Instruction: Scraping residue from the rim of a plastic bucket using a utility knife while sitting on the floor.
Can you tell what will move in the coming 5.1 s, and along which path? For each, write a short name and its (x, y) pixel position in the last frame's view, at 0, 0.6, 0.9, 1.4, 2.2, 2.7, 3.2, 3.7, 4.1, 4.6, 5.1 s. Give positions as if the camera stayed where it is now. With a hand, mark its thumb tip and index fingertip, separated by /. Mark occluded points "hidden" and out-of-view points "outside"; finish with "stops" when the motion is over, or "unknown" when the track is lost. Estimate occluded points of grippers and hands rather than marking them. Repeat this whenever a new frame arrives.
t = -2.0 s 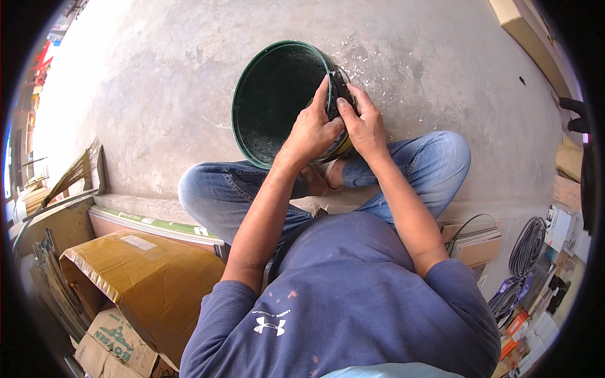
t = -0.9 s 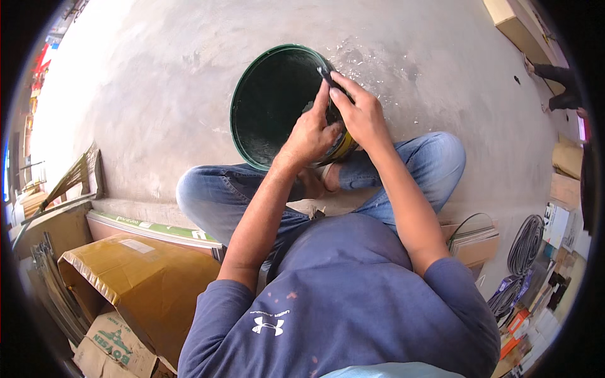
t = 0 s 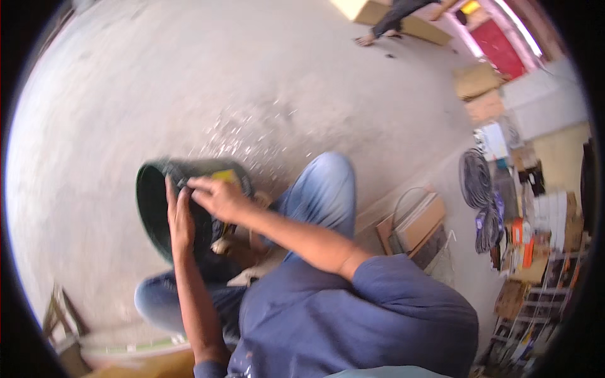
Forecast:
black utility knife: (187, 185) (192, 184) (188, 178) (200, 185) (200, 192) (192, 178) (220, 178) (214, 187) (210, 192) (205, 189) (196, 180)
left hand: (184, 192)/(175, 175) (177, 182)/(178, 173) (182, 190)/(180, 178) (212, 204)/(199, 190) (210, 202)/(197, 189) (220, 219)/(208, 201) (214, 225)/(202, 205) (174, 197)/(186, 187) (182, 178)/(195, 178) (178, 180)/(193, 182) (219, 224)/(210, 216)
right hand: (195, 193)/(191, 181) (196, 191)/(192, 179) (190, 188)/(188, 176) (205, 189)/(201, 178) (203, 196)/(198, 184) (195, 183)/(192, 172) (217, 189)/(213, 176) (213, 198)/(209, 183) (209, 199)/(204, 180) (206, 199)/(199, 178) (196, 190)/(190, 171)

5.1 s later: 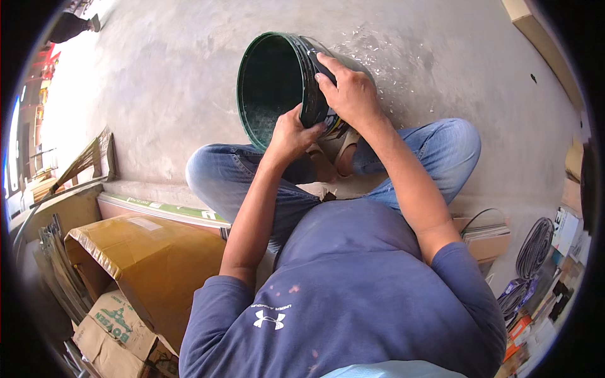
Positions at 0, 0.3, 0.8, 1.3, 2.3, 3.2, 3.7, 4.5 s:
black utility knife: (322, 68) (308, 107) (297, 90) (306, 87) (317, 87) (308, 73) (299, 77) (301, 83)
left hand: (323, 124)/(316, 111) (307, 105)/(302, 95) (305, 97)/(298, 89) (314, 96)/(307, 89) (324, 105)/(316, 87) (324, 107)/(315, 93) (318, 100)/(310, 92) (317, 98)/(311, 89)
right hand: (318, 78)/(319, 57) (306, 118)/(304, 94) (299, 102)/(298, 81) (304, 96)/(304, 75) (314, 96)/(314, 74) (310, 81)/(310, 67) (302, 84)/(301, 70) (305, 90)/(303, 77)

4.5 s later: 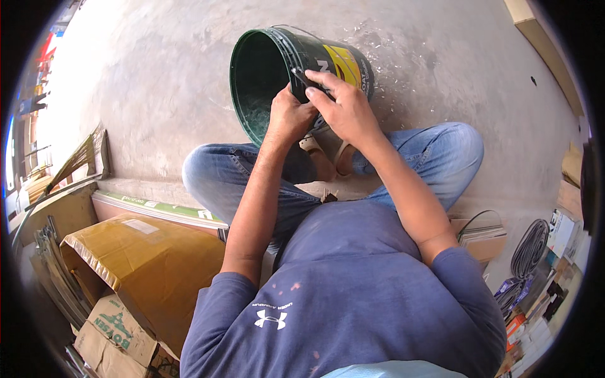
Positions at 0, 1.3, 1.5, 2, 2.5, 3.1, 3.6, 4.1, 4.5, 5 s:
green plastic paint bucket: (299, 83) (299, 84) (301, 86) (300, 86) (293, 81) (315, 66) (304, 67) stops
black utility knife: (307, 81) (332, 92) (326, 68) (328, 75) (322, 88) (375, 42) (343, 65) (332, 58) (330, 55) (327, 75)
left hand: (322, 97)/(316, 87) (317, 94)/(318, 90) (319, 92)/(319, 93) (311, 86)/(314, 87) (272, 47)/(274, 58) (332, 56)/(317, 70) (289, 42)/(295, 57) (306, 49)/(311, 66) (306, 46)/(311, 66) (294, 50)/(308, 73)
right hand: (311, 89)/(309, 75) (334, 98)/(333, 82) (328, 73)/(328, 62) (330, 83)/(330, 70) (320, 95)/(321, 82) (368, 55)/(379, 36) (342, 75)/(347, 54) (331, 70)/(335, 48) (329, 65)/(333, 45) (326, 87)/(327, 64)

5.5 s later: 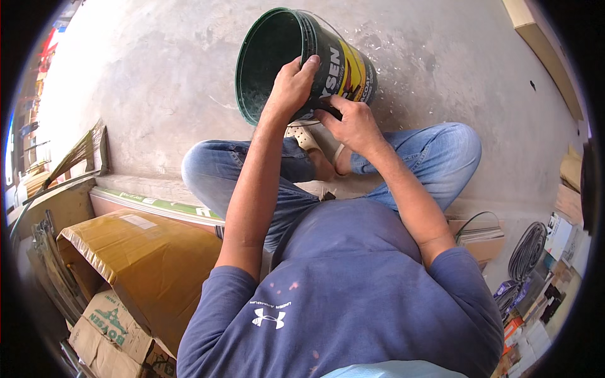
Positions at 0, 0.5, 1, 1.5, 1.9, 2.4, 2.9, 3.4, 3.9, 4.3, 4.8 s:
green plastic paint bucket: (303, 68) (306, 66) (306, 68) (300, 69) (301, 70) (299, 70) (301, 71) (285, 71) (289, 66) (294, 70) (298, 75)
black utility knife: (327, 108) (329, 110) (332, 111) (348, 69) (340, 69) (332, 100) (325, 91) (344, 109) (354, 85) (357, 55) (332, 80)
left hand: (312, 57)/(315, 66) (326, 62)/(322, 72) (329, 68)/(323, 72) (302, 49)/(311, 65) (281, 42)/(305, 65) (294, 49)/(305, 66) (286, 48)/(302, 63) (327, 58)/(307, 57) (322, 61)/(301, 28) (330, 53)/(328, 51) (283, 39)/(305, 51)
right hand: (318, 113)/(320, 103) (322, 115)/(324, 109) (324, 113)/(327, 108) (344, 82)/(344, 87) (340, 84)/(343, 92) (331, 97)/(335, 109) (325, 88)/(323, 105) (341, 92)/(335, 100) (345, 90)/(345, 74) (350, 60)/(351, 44) (325, 86)/(325, 70)

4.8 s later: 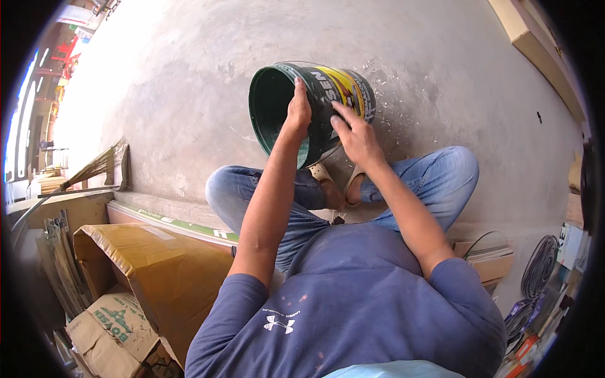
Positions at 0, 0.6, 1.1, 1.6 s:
black utility knife: (338, 113) (330, 100) (327, 123) (332, 98)
left hand: (296, 77)/(316, 88) (285, 81)/(312, 91) (278, 84)/(302, 93) (314, 92)/(331, 108)
right hand: (332, 119)/(333, 104) (329, 104)/(328, 94) (327, 131)/(326, 119) (333, 107)/(332, 88)

